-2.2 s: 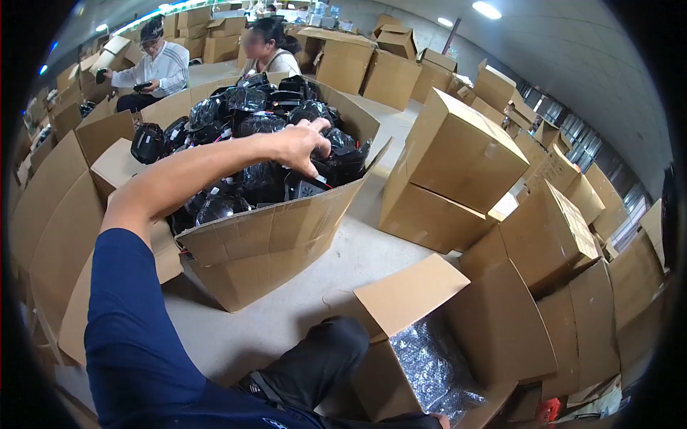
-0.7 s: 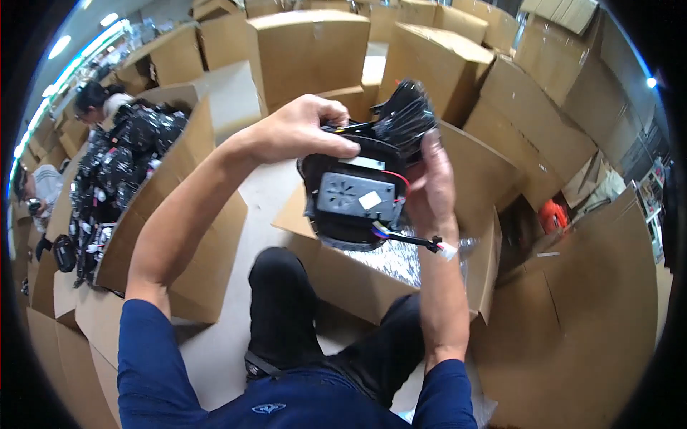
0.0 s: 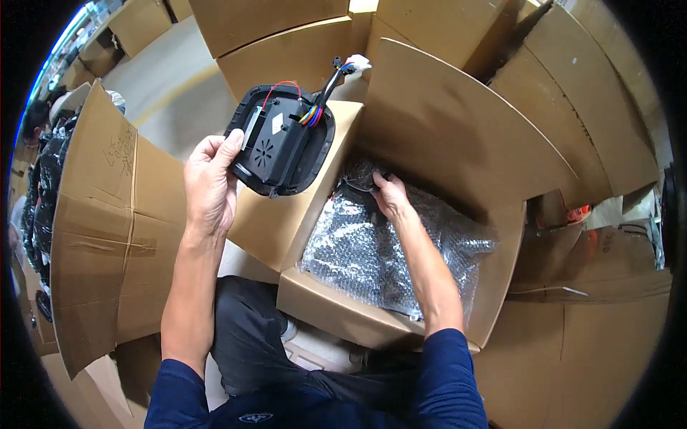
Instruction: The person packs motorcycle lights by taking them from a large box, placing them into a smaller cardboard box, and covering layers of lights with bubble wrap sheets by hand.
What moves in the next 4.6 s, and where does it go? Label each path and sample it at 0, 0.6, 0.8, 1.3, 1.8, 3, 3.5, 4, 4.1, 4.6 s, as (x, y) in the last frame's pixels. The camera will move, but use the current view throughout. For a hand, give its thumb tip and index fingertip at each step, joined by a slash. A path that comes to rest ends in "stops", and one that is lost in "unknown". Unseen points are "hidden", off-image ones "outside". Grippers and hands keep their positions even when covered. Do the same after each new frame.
black wrapped motorcycle light: (363, 175) (368, 175) (370, 175) (378, 176) hidden hidden hidden hidden hidden hidden
black wrapped motorcycle light: hidden (332, 199) (328, 250) (415, 190) hidden hidden hidden hidden hidden hidden
black wrapped motorcycle light: (280, 139) (282, 173) (309, 211) (322, 165) (362, 234) (447, 203) hidden hidden hidden hidden
black wrapped motorcycle light: hidden hidden hidden hidden hidden hidden hidden (66, 152) (65, 151) (67, 175)
left hand: (237, 134)/(237, 141) (271, 161)/(293, 154) (300, 183)/(317, 183) (294, 166)/(303, 171) (334, 205)/(335, 200) (346, 237)/(353, 219) (125, 371)/(116, 358) (66, 142)/(55, 143) (67, 133)/(52, 133) (61, 169)/(52, 164)
right hand: (377, 174)/(378, 169) (398, 155)/(392, 158) (354, 230)/(339, 210) (423, 190)/(424, 189) (388, 216)/(366, 228) (464, 211)/(474, 216) (409, 258)/(413, 243) (416, 284)/(422, 265) (438, 297)/(443, 282) (63, 176)/(64, 148)

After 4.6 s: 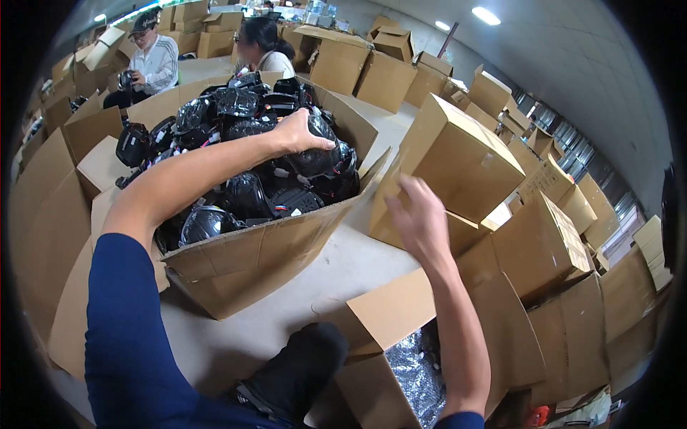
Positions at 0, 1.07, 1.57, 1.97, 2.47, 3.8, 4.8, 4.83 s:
black wrapped motorcycle light: hidden (521, 258) (483, 400) (463, 390) (463, 386) hidden hidden hidden
black wrapped motorcycle light: (313, 148) (497, 236) (470, 339) (448, 330) (434, 314) (410, 347) stops
black wrapped motorcycle light: hidden hidden hidden hidden hidden hidden (385, 201) (402, 206)
left hand: (331, 148)/(307, 118) (521, 235)/(528, 236) (485, 332)/(483, 329) (470, 327)/(466, 326) (456, 306)/(455, 309) outside (364, 132)/(356, 125) (339, 141)/(329, 120)
right hand: (391, 197)/(399, 181) (539, 272)/(545, 257) (496, 397)/(492, 399) (463, 389)/(469, 395) (450, 382)/(461, 368) (417, 366)/(418, 369) (380, 228)/(403, 205) (409, 229)/(422, 206)

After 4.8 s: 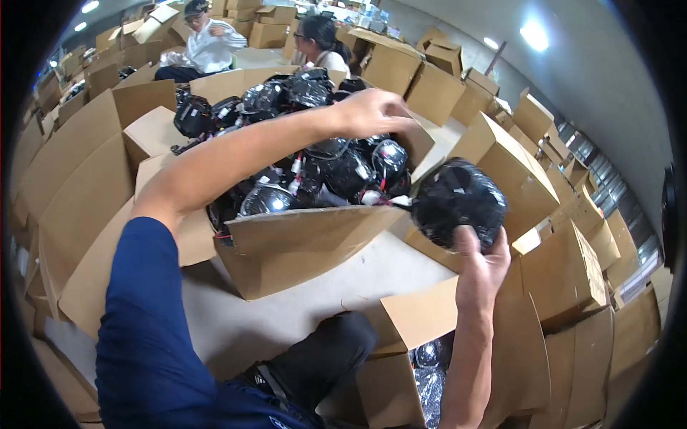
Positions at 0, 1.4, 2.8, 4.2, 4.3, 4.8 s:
black wrapped motorcycle light: (459, 206) (437, 378) stops
black wrapped motorcycle light: hidden (472, 227) (449, 391) (440, 405) stops
black wrapped motorcycle light: hidden (530, 214) (482, 386) hidden hidden hidden
left hand: (405, 143)/(396, 123) (502, 214)/(497, 201) (449, 399)/(475, 380) (309, 143)/(319, 124) (310, 140)/(319, 123) (323, 139)/(337, 120)
right hand: (462, 227)/(472, 210) (490, 361)/(492, 356) (473, 390)/(470, 386) outside/(442, 427) outside (435, 426)/(440, 424)

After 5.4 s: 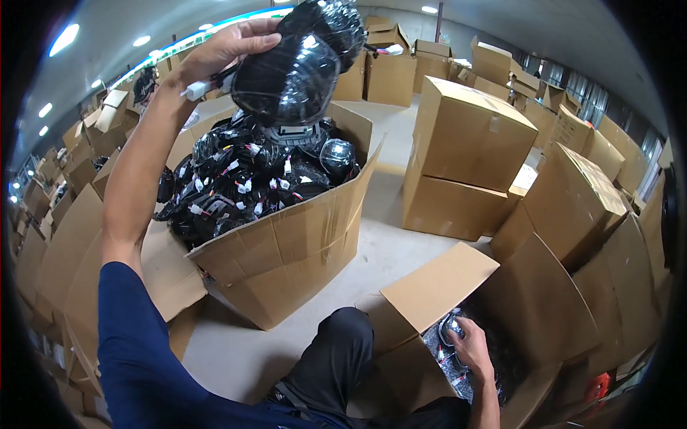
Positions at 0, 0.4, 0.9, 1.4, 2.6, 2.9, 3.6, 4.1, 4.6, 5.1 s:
black wrapped motorcycle light: (292, 131) (476, 226) (539, 353) (431, 350) hidden hidden (433, 343) stops
black wrapped motorcycle light: (331, 27) (540, 92) (552, 280) (503, 268) (512, 343) (507, 357) (446, 372) hidden hidden hidden
black wrapped motorcycle light: (286, 80) (483, 136) (509, 322) (483, 306) (453, 369) (467, 342) (465, 319) (486, 358) hidden hidden
left hand: (280, 42)/(299, 32) (468, 54)/(484, 55) (514, 280)/(528, 274) (483, 279)/(489, 271) (473, 347)/(484, 341) (481, 323)/(490, 313) (472, 300)/(473, 295) (460, 368)/(471, 353) (477, 349)/(485, 336) (207, 182)/(201, 176)
right hand: (450, 333)/(457, 320) (466, 250)/(530, 221) (524, 363)/(543, 351) (445, 344)/(436, 349) (500, 368)/(531, 327) (494, 371)/(502, 355) (447, 379)/(447, 388) (506, 357)/(497, 352) (463, 407)/(466, 408) (462, 404)/(465, 397)

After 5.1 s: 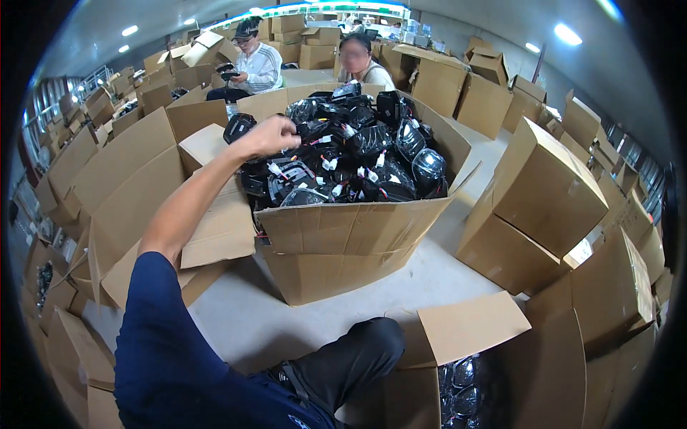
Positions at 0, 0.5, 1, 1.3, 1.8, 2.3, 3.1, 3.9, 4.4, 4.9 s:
black wrapped motorcycle light: hidden hidden (493, 184) (509, 414) outside outside outside stops
clear bubble wrap sheet: outside outside outside outside outside outside outside hidden outside (570, 394)
left hand: (298, 146)/(292, 137) (297, 169)/(302, 156) (485, 181)/(489, 176) (487, 421)/(492, 418) outside outside outside unknown
right hand: outside outside (495, 390)/(487, 379) outside/(537, 394) outside outside outside outside outside unknown

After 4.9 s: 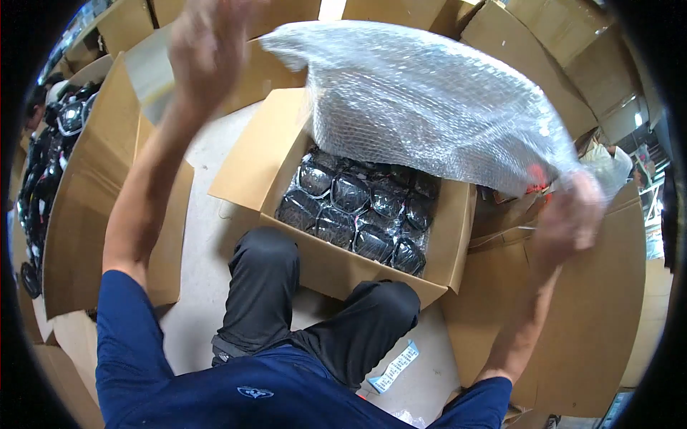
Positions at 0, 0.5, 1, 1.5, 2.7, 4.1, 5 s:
clear bubble wrap sheet: (429, 102) (403, 153) (371, 186) (406, 211) (361, 202) stops
black wrapped motorcycle light: hidden hidden hidden hidden hidden (432, 90) (336, 154)
black wrapped motorcycle light: hidden hidden hidden hidden hidden (302, 142) (268, 111)
left hand: (258, 15)/(259, 1) (332, 154)/(331, 149) (328, 219)/(322, 213) (326, 221)/(324, 212) (35, 215)/(24, 208) (295, 183)/(288, 178) (260, 108)/(254, 105)
right hand: (562, 177)/(565, 165) (449, 220)/(448, 216) (410, 251)/(412, 252) (415, 269)/(415, 265) (422, 251)/(421, 246) (478, 109)/(448, 89) (345, 154)/(355, 153)

